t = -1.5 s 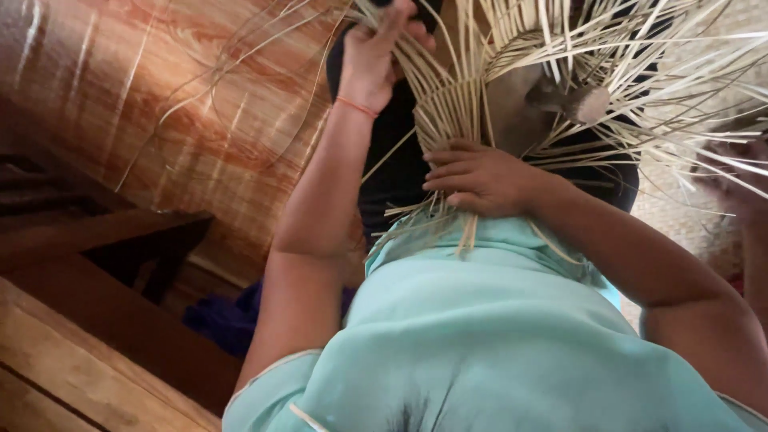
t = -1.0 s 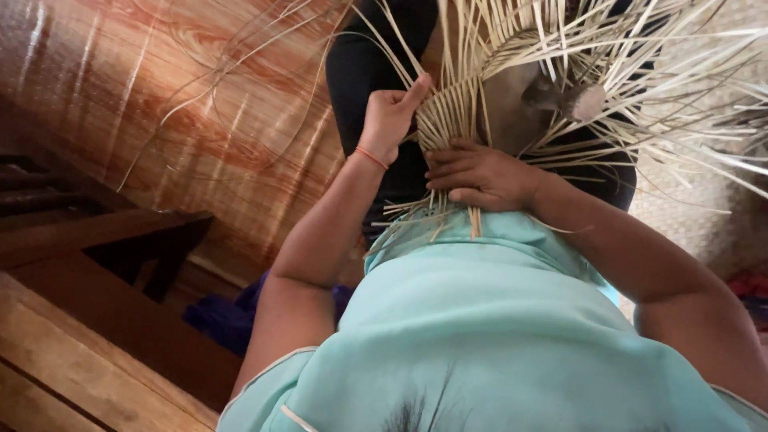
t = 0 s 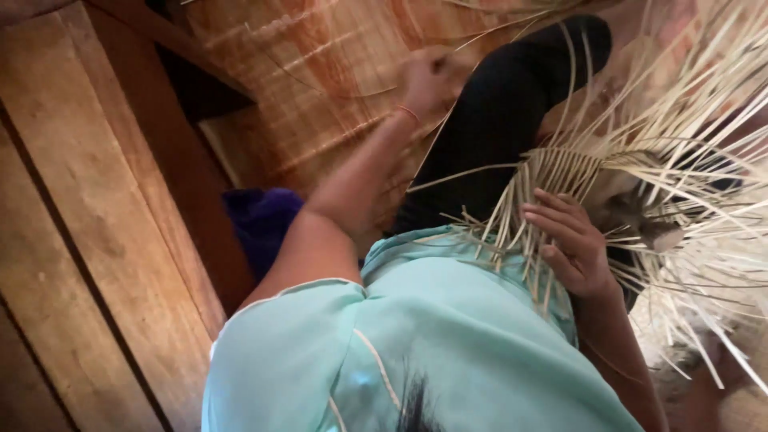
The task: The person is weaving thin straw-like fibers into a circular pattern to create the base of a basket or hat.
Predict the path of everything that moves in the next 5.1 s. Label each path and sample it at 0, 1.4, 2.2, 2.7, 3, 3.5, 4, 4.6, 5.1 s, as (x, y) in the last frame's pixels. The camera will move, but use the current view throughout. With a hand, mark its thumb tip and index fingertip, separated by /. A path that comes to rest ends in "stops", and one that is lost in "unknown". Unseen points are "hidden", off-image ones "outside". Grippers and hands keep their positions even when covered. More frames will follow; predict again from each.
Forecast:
partly woven straw basket on a wooden form: (612, 206) (626, 195) stops
long thin straw strand: (442, 60) (644, 243) (617, 261) (616, 256) (647, 270) (632, 261) (626, 261) (695, 254) outside
left hand: (455, 74)/(456, 58) (602, 258)/(611, 261) (662, 249)/(710, 260) (612, 179)/(590, 189) (494, 74)/(514, 78) (644, 237)/(664, 202) (609, 255)/(636, 252) (556, 55)/(553, 72) (679, 226)/(708, 217)
right hand: (540, 250)/(525, 218) (638, 233)/(612, 219) (573, 257)/(552, 290) (677, 381)/(650, 382) unknown

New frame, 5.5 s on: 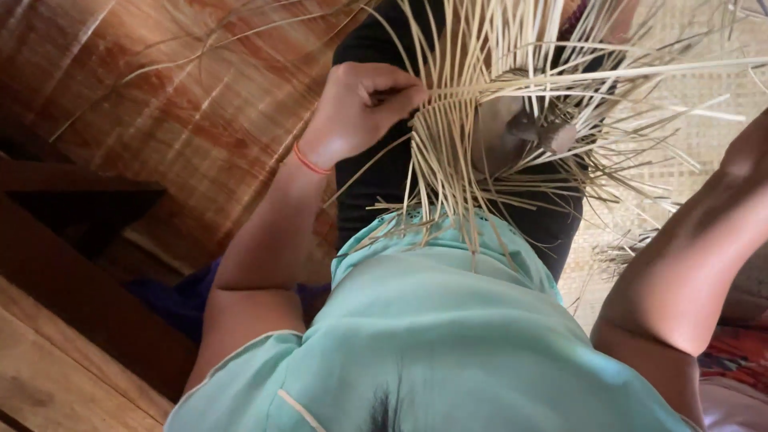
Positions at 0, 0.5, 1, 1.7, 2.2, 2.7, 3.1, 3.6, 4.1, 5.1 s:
long thin straw strand: (588, 76) (557, 99) (522, 99) (527, 93) (533, 79) (544, 92) (546, 93) (543, 93) (541, 92) (532, 88)
left hand: (423, 99)/(425, 96) (397, 106)/(392, 98) (405, 106)/(408, 98) (427, 109)/(428, 94) (419, 112)/(424, 110) (423, 111)/(430, 111) (425, 112)/(432, 111) (423, 108)/(426, 108) stops

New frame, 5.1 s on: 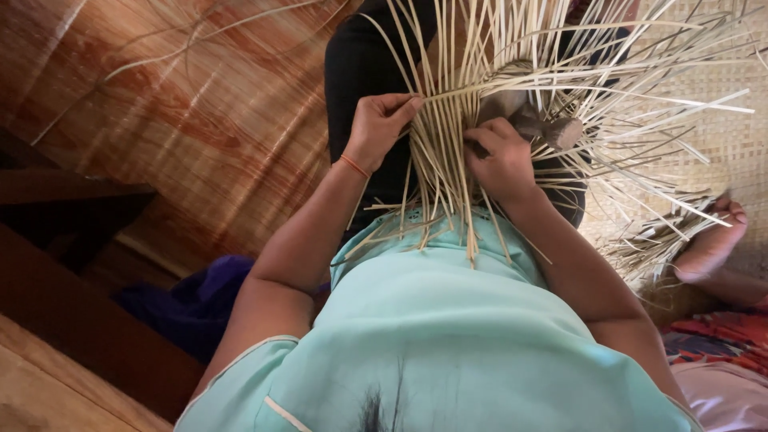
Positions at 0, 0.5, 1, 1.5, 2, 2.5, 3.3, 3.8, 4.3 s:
partly woven straw basket on a wooden form: (506, 120) (509, 120) (507, 121) (512, 122) (507, 125) (501, 126) (506, 131) (504, 131) (509, 153)
left hand: (421, 102)/(420, 99) (420, 103)/(421, 99) (417, 104)/(419, 99) (420, 109)/(428, 104) (419, 118)/(425, 107) (421, 105)/(429, 104) (431, 113)/(432, 125) (436, 121)/(433, 131) (442, 137)/(439, 136)
right hand: (467, 140)/(465, 133) (462, 113)/(456, 95) (461, 111)/(457, 105) (440, 114)/(423, 102) (437, 116)/(422, 97) (431, 131)/(427, 127) (457, 124)/(449, 112) (450, 107)/(455, 101) (469, 140)/(463, 139)

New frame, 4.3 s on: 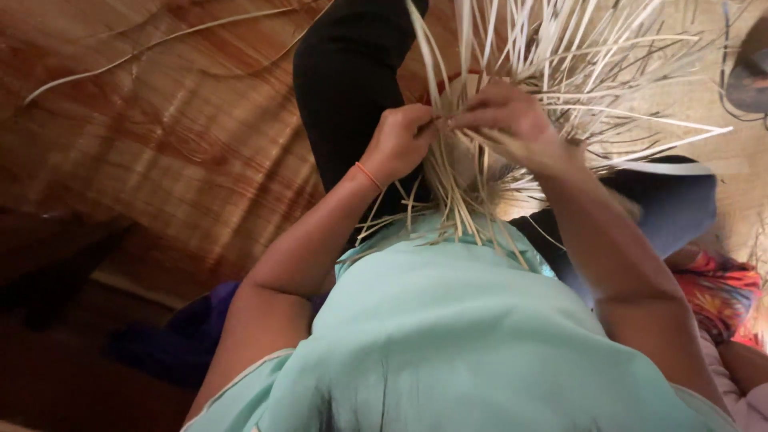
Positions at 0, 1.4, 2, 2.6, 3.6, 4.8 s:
partly woven straw basket on a wooden form: (504, 142) (501, 138) (489, 130) (489, 129) (486, 129) (484, 133)
right hand: (462, 131)/(456, 130) (441, 107)/(439, 107) (445, 131)/(440, 124) (450, 140)/(437, 131) (455, 145)/(441, 136) (447, 180)/(451, 177)

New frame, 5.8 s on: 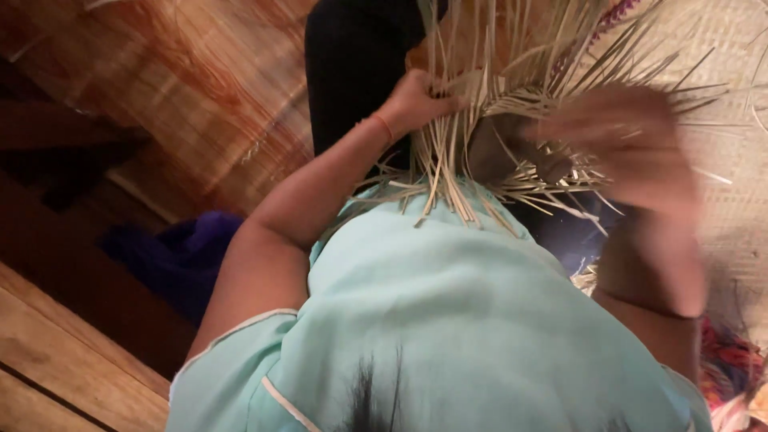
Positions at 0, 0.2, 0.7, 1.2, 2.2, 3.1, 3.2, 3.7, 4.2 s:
left hand: (461, 104)/(444, 109) (461, 88)/(445, 96) (434, 73)/(444, 79) (412, 102)/(414, 97) (405, 93)/(410, 71) (422, 109)/(427, 93) (421, 108)/(428, 92) (421, 100)/(433, 87) (428, 102)/(438, 94)
right hand: (595, 166)/(558, 127) (420, 174)/(420, 173) (463, 109)/(451, 98) (458, 119)/(458, 106) (461, 117)/(465, 111) (438, 109)/(445, 107) (438, 109)/(444, 105) (446, 106)/(450, 101) (444, 111)/(443, 104)

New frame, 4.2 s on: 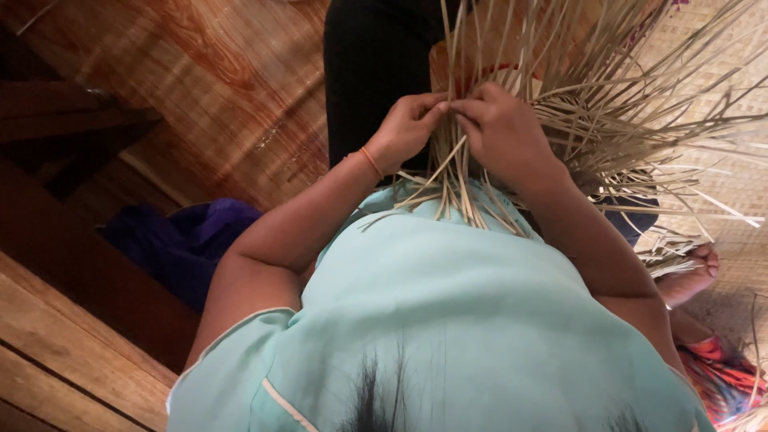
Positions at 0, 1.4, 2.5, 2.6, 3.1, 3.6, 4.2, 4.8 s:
partly woven straw basket on a wooden form: (524, 136) (525, 138) (523, 140) (524, 139) (523, 137) (533, 140) (522, 146) (522, 153)
left hand: (444, 107)/(454, 99) (445, 106)/(450, 107) (442, 119)/(453, 112) (440, 121)/(454, 113) (440, 116)/(456, 113) (442, 125)/(455, 112) (441, 120)/(446, 114) (440, 118)/(440, 120)
right hand: (460, 117)/(458, 110) (471, 124)/(487, 94) (458, 124)/(454, 111) (458, 113)/(462, 101) (458, 131)/(446, 124) (462, 93)/(471, 75) (470, 124)/(459, 111) (463, 140)/(455, 132)

